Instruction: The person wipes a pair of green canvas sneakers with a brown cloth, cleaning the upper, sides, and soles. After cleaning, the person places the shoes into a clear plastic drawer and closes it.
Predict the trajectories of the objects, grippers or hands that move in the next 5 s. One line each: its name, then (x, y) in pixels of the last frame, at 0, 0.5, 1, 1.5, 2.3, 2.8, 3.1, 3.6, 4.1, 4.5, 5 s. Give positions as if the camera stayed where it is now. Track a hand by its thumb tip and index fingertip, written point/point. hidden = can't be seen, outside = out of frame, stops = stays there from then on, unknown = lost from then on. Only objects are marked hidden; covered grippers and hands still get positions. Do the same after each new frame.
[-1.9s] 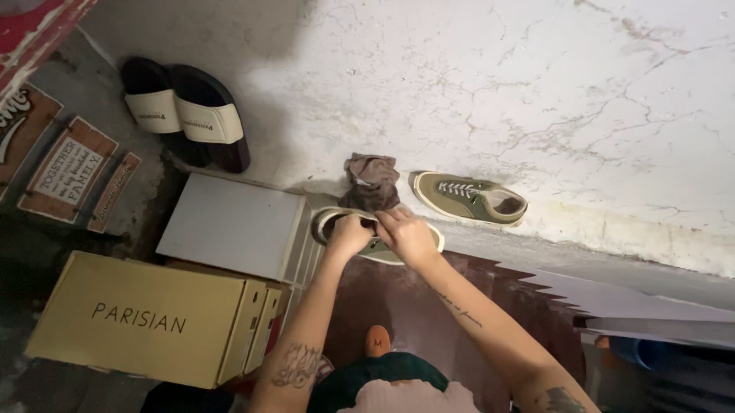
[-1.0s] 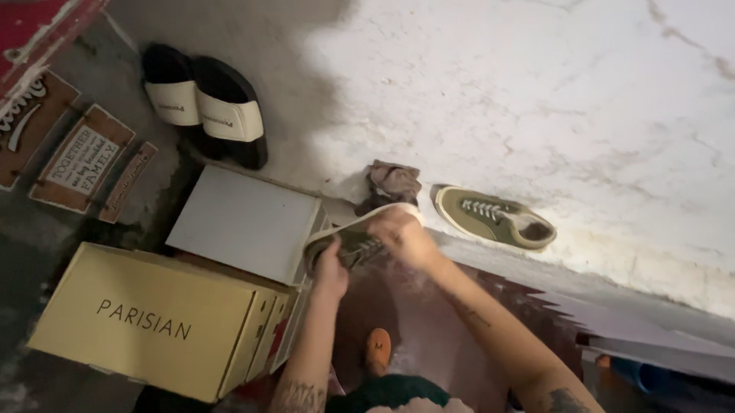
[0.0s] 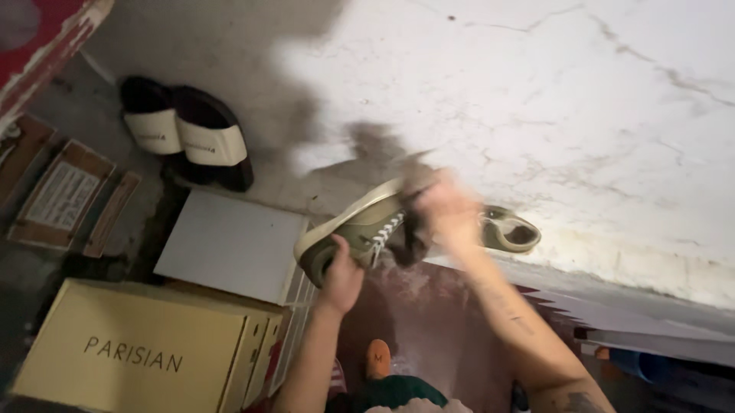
green canvas sneaker: (362, 229) (346, 254) (340, 268) (361, 258) (372, 239) (356, 227) (354, 217) (330, 203) (318, 245) (350, 224) (330, 206)
brown cloth: (411, 224) (401, 242) (408, 277) (429, 229) (423, 191) (391, 257) (410, 205) (369, 213) (416, 194) (389, 190) (376, 226)
left hand: (338, 234)/(367, 226) (374, 263)/(383, 255) (365, 271)/(376, 273) (343, 265)/(356, 242) (342, 230)/(364, 218) (352, 236)/(365, 220) (354, 231)/(368, 214) (329, 218)/(345, 206) (366, 246)/(361, 234) (350, 236)/(362, 229) (325, 218)/(338, 199)
right hand: (412, 206)/(407, 191) (390, 213)/(388, 210) (372, 240)/(375, 238) (449, 210)/(439, 209) (416, 212)/(431, 182) (403, 212)/(403, 184) (388, 228)/(397, 195) (365, 209)/(375, 174) (343, 213)/(335, 195) (391, 190)/(402, 157) (382, 206)/(388, 153)

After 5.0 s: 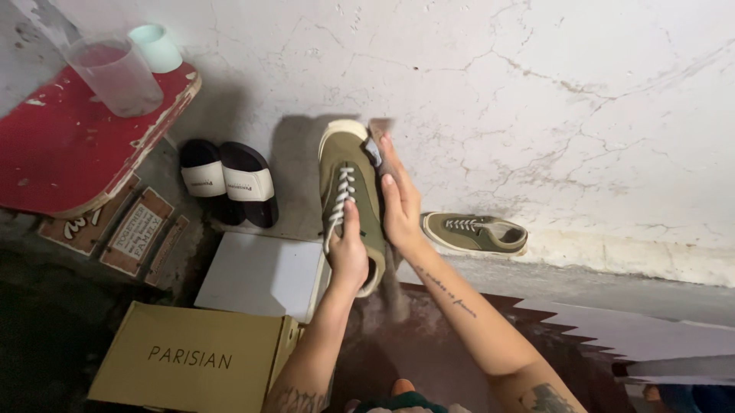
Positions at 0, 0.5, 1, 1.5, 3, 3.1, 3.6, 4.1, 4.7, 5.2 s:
green canvas sneaker: (349, 197) (354, 190) (325, 179) (354, 192) (380, 225) (390, 243) (377, 219) (372, 221) (388, 245) (366, 216)
brown cloth: (385, 212) (387, 209) (368, 210) (396, 246) (421, 205) (386, 171) (388, 203) (433, 237) (426, 249) (391, 208)
left hand: (346, 203)/(355, 194) (346, 197)/(349, 182) (308, 185)/(323, 170) (395, 216)/(384, 203) (338, 188)/(350, 201) (344, 188)/(355, 202) (331, 184)/(350, 181) (334, 186)/(346, 199) (408, 213)/(413, 213) (341, 201)/(359, 202)
right hand: (387, 182)/(387, 146) (382, 206)/(377, 173) (374, 238)/(374, 206) (413, 200)/(411, 186) (434, 195)/(425, 179) (398, 204)/(399, 173) (394, 223)/(389, 190) (453, 200)/(448, 183) (420, 183)/(411, 195) (392, 243)/(407, 206)

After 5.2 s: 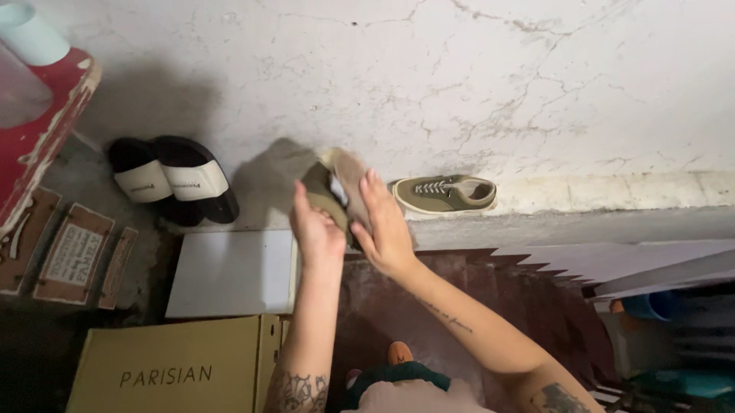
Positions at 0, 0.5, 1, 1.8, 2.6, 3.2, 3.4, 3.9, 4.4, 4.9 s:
green canvas sneaker: (327, 197) (345, 195) (331, 180) (394, 215) (391, 198) (384, 225) (344, 182) (363, 195) (381, 211) (393, 213)
brown cloth: (349, 186) (421, 241) (381, 188) (403, 167) (427, 216) (380, 159) (383, 205) (437, 239) (386, 170) (424, 224)
left hand: (298, 186)/(317, 183) (271, 182)/(290, 170) (279, 170)/(299, 163) (387, 178)/(390, 192) (378, 157)/(386, 171) (332, 161)/(350, 154) (310, 164)/(329, 149) (320, 180)/(340, 175) (343, 172)/(371, 157) (351, 176)/(386, 171)
right hand: (356, 223)/(364, 182) (446, 207)/(453, 193) (381, 218)/(383, 184) (414, 174)/(414, 164) (433, 165)/(409, 168) (394, 205)/(384, 175) (397, 244)/(385, 221) (452, 184)/(440, 195) (394, 210)/(390, 180) (438, 141)/(429, 132)

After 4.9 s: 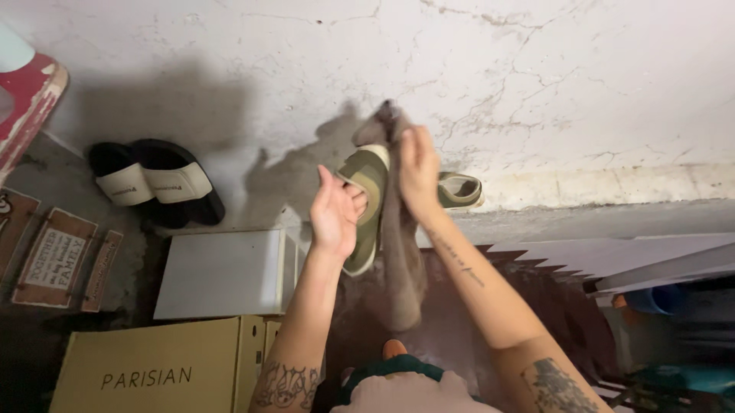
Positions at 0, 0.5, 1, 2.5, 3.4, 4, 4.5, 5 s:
green canvas sneaker: (365, 209) (354, 219) (344, 206) (360, 185) (353, 224) (354, 211) (364, 193) (352, 205)
brown cloth: (399, 218) (381, 195) (398, 242) (383, 226) (412, 193) (401, 195) (401, 190) (411, 176)
left hand: (321, 173)/(357, 167) (352, 169)/(356, 188) (405, 206)/(377, 219) (327, 199)/(347, 189) (376, 227)/(383, 238) (337, 210)/(364, 196) (313, 197)/(358, 186) (318, 197)/(344, 191)
right hand: (408, 135)/(399, 127) (368, 180)/(357, 178) (387, 166)/(373, 178) (376, 230)/(380, 223) (426, 174)/(419, 155) (405, 159)/(403, 144) (429, 121)/(410, 122) (443, 121)/(430, 119)

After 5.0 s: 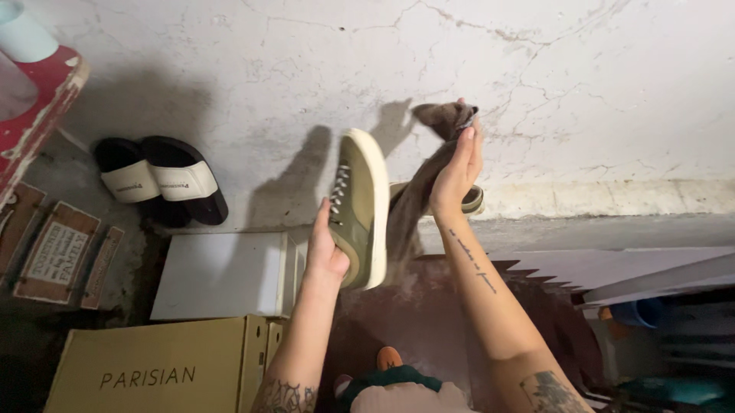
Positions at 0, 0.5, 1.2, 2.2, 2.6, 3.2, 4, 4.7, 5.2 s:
green canvas sneaker: (359, 209) (334, 187) (353, 206) (357, 219) (314, 180) (339, 187) (336, 215) (339, 216) (325, 195)
brown cloth: (420, 184) (360, 200) (352, 144) (356, 150) (358, 249) (383, 165) (382, 210) (398, 245) (371, 243)
left hand: (327, 200)/(352, 195) (309, 198)/(330, 183) (327, 197)/(349, 182) (335, 202)/(352, 191) (297, 195)/(314, 178) (312, 192)/(330, 181) (359, 203)/(360, 195) (354, 215)/(367, 204) (360, 206)/(351, 211)
right hand: (456, 131)/(442, 128) (366, 229)/(353, 211) (352, 181)/(351, 143) (360, 168)/(365, 137) (357, 229)/(357, 198) (383, 131)/(380, 103) (387, 149)/(383, 136) (387, 182)/(381, 178) (366, 196)/(359, 189)

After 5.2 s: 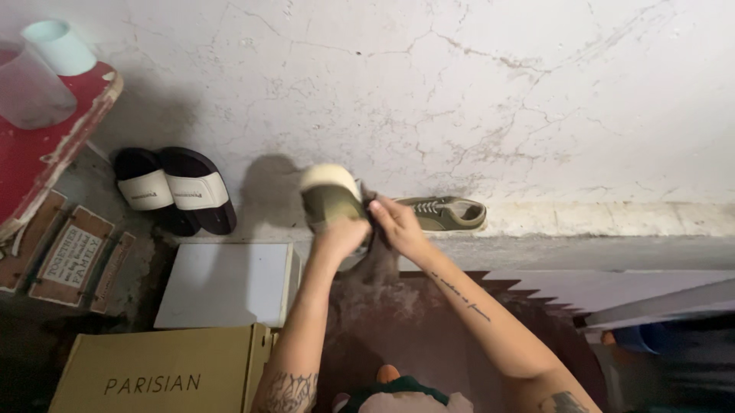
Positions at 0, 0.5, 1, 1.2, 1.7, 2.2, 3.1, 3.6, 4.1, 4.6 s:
green canvas sneaker: (333, 204) (314, 215) (348, 233) (325, 243) (344, 224) (352, 233) (329, 200) (332, 219) (348, 233) (343, 215)
brown cloth: (377, 252) (379, 252) (350, 184) (386, 230) (363, 205) (379, 262) (352, 239) (392, 271) (373, 209) (379, 264)
left hand: (367, 216)/(358, 221) (278, 186)/(284, 185) (334, 188)/(343, 194) (362, 198)/(361, 208) (323, 188)/(340, 194) (340, 193)/(349, 197) (286, 178)/(308, 171) (299, 180)/(315, 179) (333, 184)/(346, 188) (303, 170)/(323, 175)
right hand: (374, 206)/(367, 199) (391, 199)/(377, 197) (372, 197)/(363, 180) (368, 178)/(361, 192) (366, 231)/(364, 204) (358, 182)/(357, 184) (349, 262)/(353, 228) (415, 211)/(411, 199) (379, 198)/(358, 202) (392, 208)/(369, 209)

